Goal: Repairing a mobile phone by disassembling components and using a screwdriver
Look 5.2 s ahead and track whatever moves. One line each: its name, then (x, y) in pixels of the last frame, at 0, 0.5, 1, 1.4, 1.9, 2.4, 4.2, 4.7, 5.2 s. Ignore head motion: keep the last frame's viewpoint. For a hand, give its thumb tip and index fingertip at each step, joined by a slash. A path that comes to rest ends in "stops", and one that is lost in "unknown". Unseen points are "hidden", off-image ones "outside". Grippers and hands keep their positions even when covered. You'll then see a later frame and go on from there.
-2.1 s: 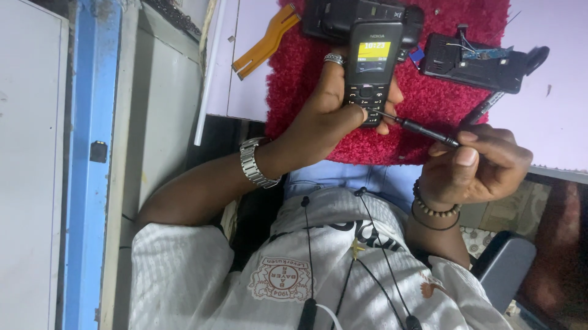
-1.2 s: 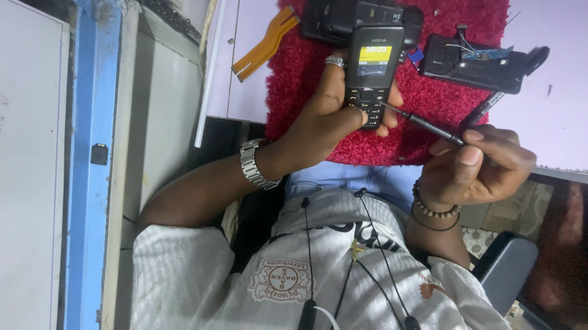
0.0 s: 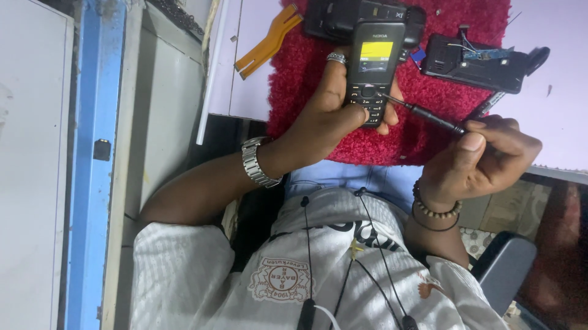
black Nokia phone with black centre key: (373, 73) (373, 73) (372, 72) (370, 71) (370, 74) (366, 87) (351, 74) (355, 74) (364, 65)
black precision screwdriver: (435, 119) (441, 117) (438, 118) (434, 118) (437, 123) (488, 111) (449, 92) (523, 55) outside
left hand: (370, 110)/(379, 71) (368, 110)/(376, 74) (367, 111)/(375, 76) (367, 108)/(377, 69) (366, 110)/(377, 69) (391, 133)/(372, 82) (332, 58)/(387, 30) (334, 41)/(404, 29) (332, 46)/(398, 21)
right hand: (479, 137)/(480, 136) (483, 139)/(487, 134) (481, 142)/(487, 137) (477, 133)/(477, 132) (482, 138)/(480, 136) (508, 150)/(524, 142) (411, 94)/(453, 78) unknown

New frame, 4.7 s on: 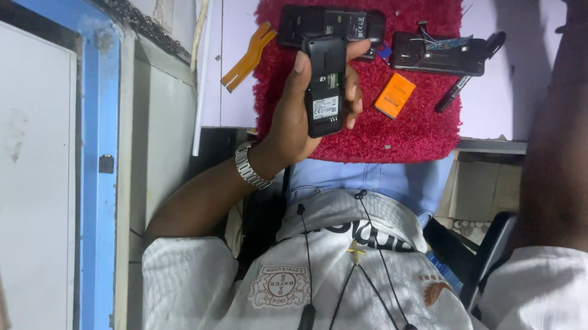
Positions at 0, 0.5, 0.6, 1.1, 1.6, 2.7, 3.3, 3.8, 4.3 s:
black Nokia phone with black centre key: (326, 86) (332, 77) (335, 75) (346, 102) (362, 100) hidden hidden hidden hidden
black precision screwdriver: (469, 55) outside (442, 72) (375, 103) (429, 97) hidden hidden (388, 30) (418, 105)
black phone back cover: hidden (433, 14) (377, 103) (346, 105) (362, 100) hidden hidden hidden hidden
black Nokia phone with white centre key: (340, 24) (340, 24) (340, 24) (340, 24) (340, 24) (340, 24) (340, 24) (342, 31) (364, 55)
left hand: (300, 59)/(366, 44) (300, 64)/(359, 38) (299, 58)/(360, 36) (367, 118)/(375, 101) (369, 130)/(378, 95) (371, 121)/(385, 81) (369, 127)/(390, 113) (383, 159)/(397, 155) (352, 99)/(347, 87)

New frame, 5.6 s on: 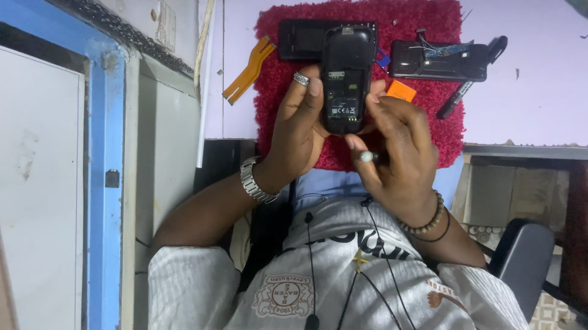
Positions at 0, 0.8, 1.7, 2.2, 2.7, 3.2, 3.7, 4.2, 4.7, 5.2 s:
black precision screwdriver: (369, 157) (553, 76) (459, 147) (447, 121) (408, 96) (461, 141) (376, 117) (339, 158) (373, 128) (444, 141)
orange phone battery: (400, 93) (400, 93) (400, 93) (400, 93) (397, 98) (396, 116) (340, 113) (339, 103) hidden hidden
black Nokia phone with white centre key: (346, 81) (329, 80) (343, 97) (335, 90) (333, 87) (345, 89) (346, 95) (337, 87) (338, 86) (327, 86)
left hand: (317, 83)/(352, 68) (296, 82)/(340, 64) (305, 100)/(349, 91) (307, 93)/(346, 72) (292, 84)/(354, 70) (315, 85)/(367, 98) (321, 88)/(353, 89) (321, 92)/(347, 87) (346, 98)/(359, 71) (349, 111)/(345, 90)
right hand: (354, 137)/(372, 98) outside (452, 165)/(415, 150) (416, 113)/(428, 108) (381, 115)/(414, 78) (403, 116)/(439, 117) (341, 109)/(360, 89) (336, 137)/(348, 97) (354, 108)/(369, 82) (485, 159)/(416, 116)

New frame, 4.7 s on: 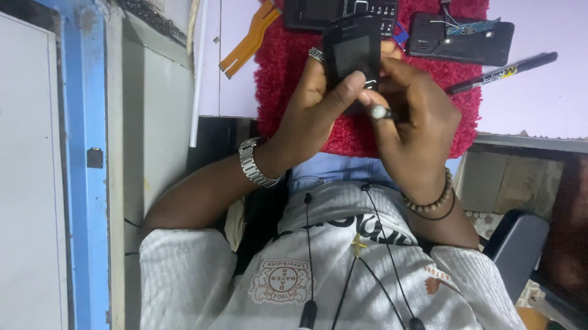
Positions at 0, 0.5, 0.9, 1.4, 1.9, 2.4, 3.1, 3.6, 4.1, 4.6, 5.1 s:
black precision screwdriver: (384, 113) (460, 130) (439, 132) (421, 123) (409, 134) (407, 141) (402, 140) (410, 133) (415, 131) (417, 130) (412, 128)
black Nokia phone with white centre key: (353, 64) (343, 65) (339, 60) (339, 58) (340, 64) (343, 67) (342, 64) (340, 56) stops
left hand: (359, 78)/(373, 48) (361, 93)/(357, 69) (356, 90)/(350, 68) (355, 92)/(341, 65) (352, 98)/(339, 68) (358, 99)/(348, 68) (353, 99)/(341, 70) (350, 93)/(342, 67) (352, 92)/(343, 68) (353, 93)/(343, 72) (353, 94)/(345, 65)
right hand: (366, 90)/(383, 61) (506, 153)/(430, 102) (418, 125)/(415, 107) (385, 105)/(393, 103) (378, 111)/(388, 113) (379, 115)/(389, 116) (377, 114)/(384, 113) (381, 110)/(377, 119) (385, 112)/(384, 109) (395, 115)/(400, 109) (383, 107)/(385, 104)

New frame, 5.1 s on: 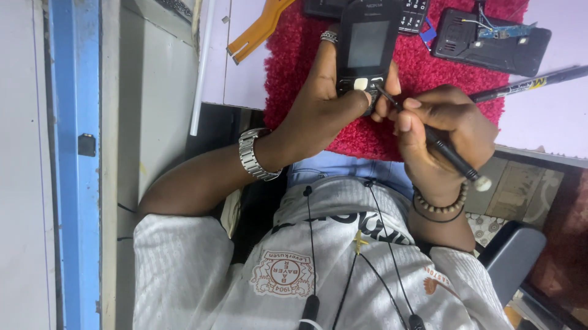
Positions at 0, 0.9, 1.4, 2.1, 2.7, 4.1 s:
black precision screwdriver: (432, 137) (451, 130) (447, 130) (456, 127) (456, 125) (451, 122)
right hand: (404, 113)/(405, 108) (425, 112)/(433, 106) (418, 109)/(429, 105) (431, 108)/(437, 102) (432, 108)/(437, 102) (422, 104)/(429, 98)

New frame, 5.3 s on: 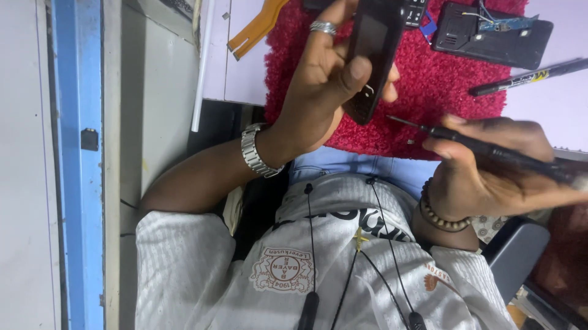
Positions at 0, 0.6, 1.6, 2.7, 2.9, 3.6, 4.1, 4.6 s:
black precision screwdriver: (487, 149) (401, 121) (524, 74) (454, 141) (433, 147) (423, 142) (429, 139) (426, 137)
orange phone battery: hidden (359, 67) (450, 69) outside stops
black Nokia phone with white centre key: (373, 57) (359, 55) (367, 59) (340, 55) (337, 55) (347, 59) (348, 65) (352, 64)
left hand: (364, 69)/(363, 1) (333, 19)/(414, 21) (344, 44)/(410, 24) (314, 27)/(375, 22) (314, 27)/(377, 16) (322, 26)/(403, 24) (321, 29)/(408, 29) (330, 38)/(404, 30)
right hand: (437, 133)/(586, 147) (368, 98)/(386, 89) (458, 44)/(495, 43) (464, 148)/(501, 151) (462, 151)/(498, 165) (437, 148)/(462, 150) (446, 159)/(477, 178) (438, 161)/(466, 171)

